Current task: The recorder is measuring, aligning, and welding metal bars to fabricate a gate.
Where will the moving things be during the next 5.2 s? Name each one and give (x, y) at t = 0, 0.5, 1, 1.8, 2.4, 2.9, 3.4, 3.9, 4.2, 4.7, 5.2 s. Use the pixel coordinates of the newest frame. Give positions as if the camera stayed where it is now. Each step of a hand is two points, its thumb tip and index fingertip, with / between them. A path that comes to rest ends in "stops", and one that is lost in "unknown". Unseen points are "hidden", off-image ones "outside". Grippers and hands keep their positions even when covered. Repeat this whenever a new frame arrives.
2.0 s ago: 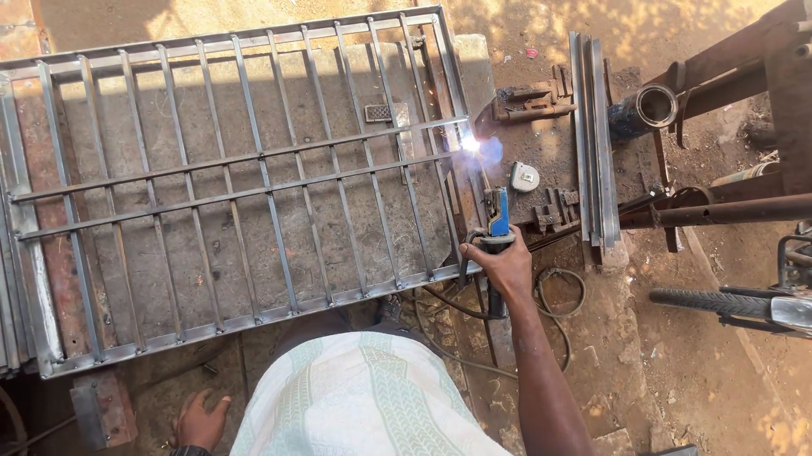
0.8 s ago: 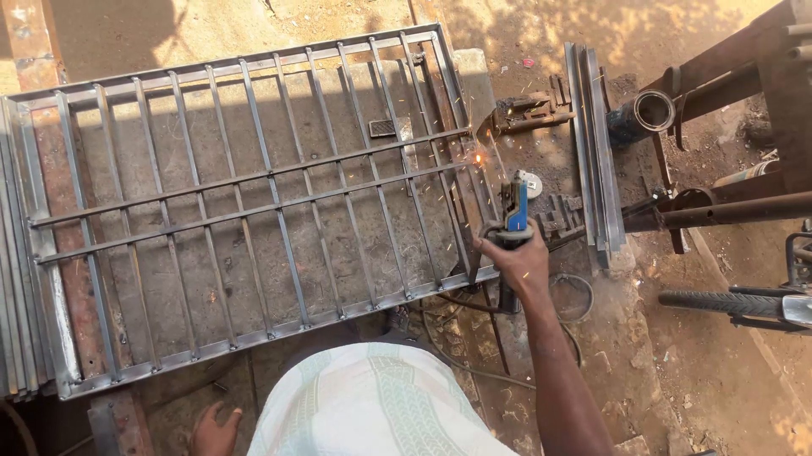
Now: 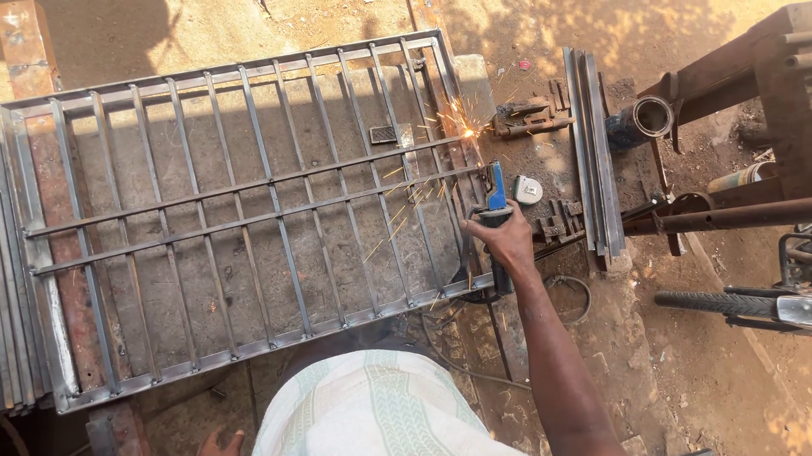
blue and black welding electrode holder: (497, 220) (496, 220) (493, 222) (489, 222) (571, 313) (552, 316) hidden hidden hidden (519, 323) (519, 323)
rectangular steel gate grille: (258, 203) (258, 203) (258, 203) (258, 203) (258, 203) (258, 203) (258, 203) (258, 203) (258, 203) (258, 203) (241, 190)
left hand: (247, 425)/(221, 423) (245, 423)/(223, 414) (249, 422)/(225, 415) (250, 422)/(224, 419) (256, 408)/(234, 397) (258, 408)/(237, 398) (282, 426)/(263, 422) (243, 404)/(227, 397) (235, 370)/(221, 366) (160, 333)/(130, 329) (160, 295)/(177, 303)
right hand: (465, 225)/(495, 206) (464, 227)/(497, 208) (462, 229)/(495, 210) (460, 227)/(497, 205) (584, 289)/(585, 288) (565, 306)/(559, 308) unknown

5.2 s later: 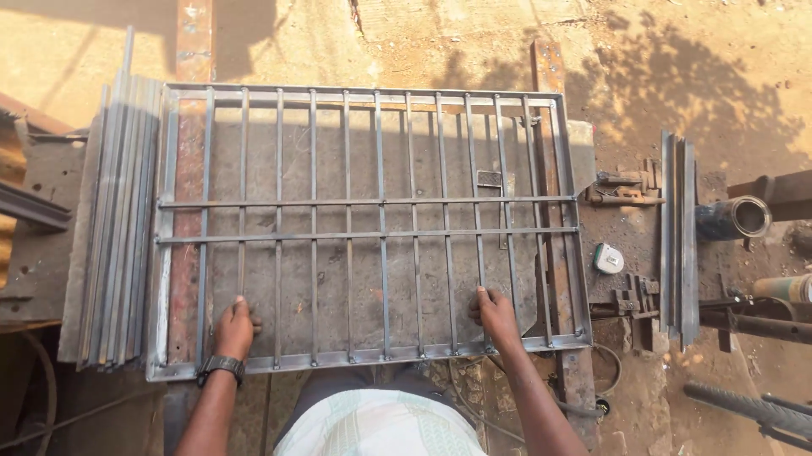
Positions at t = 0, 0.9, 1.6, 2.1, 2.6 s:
rectangular steel gate grille: (370, 220) (378, 222) (376, 213) (351, 210) (369, 112)
left hand: (244, 298)/(251, 308) (243, 284)/(248, 301) (272, 335)/(242, 313) (179, 286)/(179, 236) (82, 91)/(116, 87)
right hand: (480, 288)/(474, 300) (486, 285)/(485, 298) (529, 261)/(529, 273) (578, 266)/(586, 279) unknown

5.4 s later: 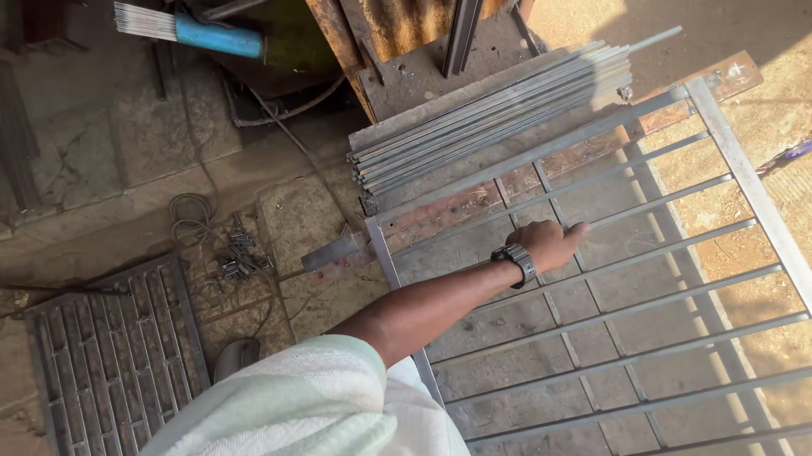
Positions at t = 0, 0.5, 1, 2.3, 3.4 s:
rectangular steel gate grille: (622, 342) (623, 334) (577, 358) (526, 344) (611, 393)
left hand: (588, 226)/(555, 256) (579, 223)/(551, 248) (540, 228)/(517, 247) (488, 214)/(468, 230) (338, 356)/(325, 322)

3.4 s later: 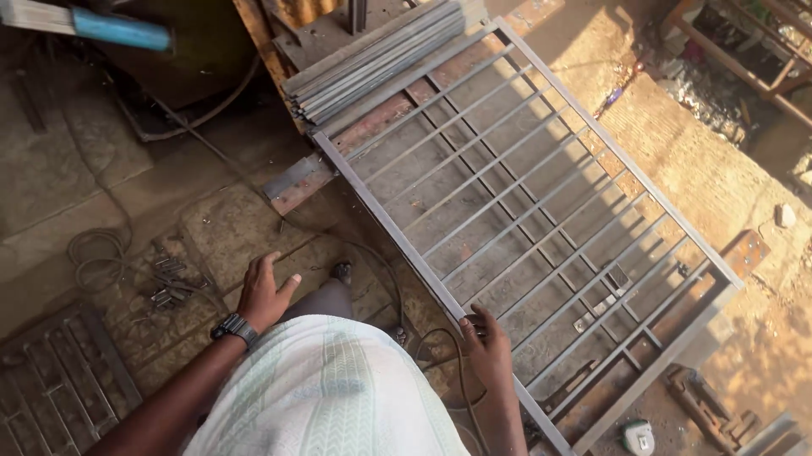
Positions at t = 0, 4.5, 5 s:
rectangular steel gate grille: (523, 225) (502, 218) (502, 218)
pair of long dark angle iron bars: (358, 15) (516, 179) (505, 234)
left hand: (297, 278)/(276, 251) (466, 112)/(485, 101) (495, 215)/(509, 210)

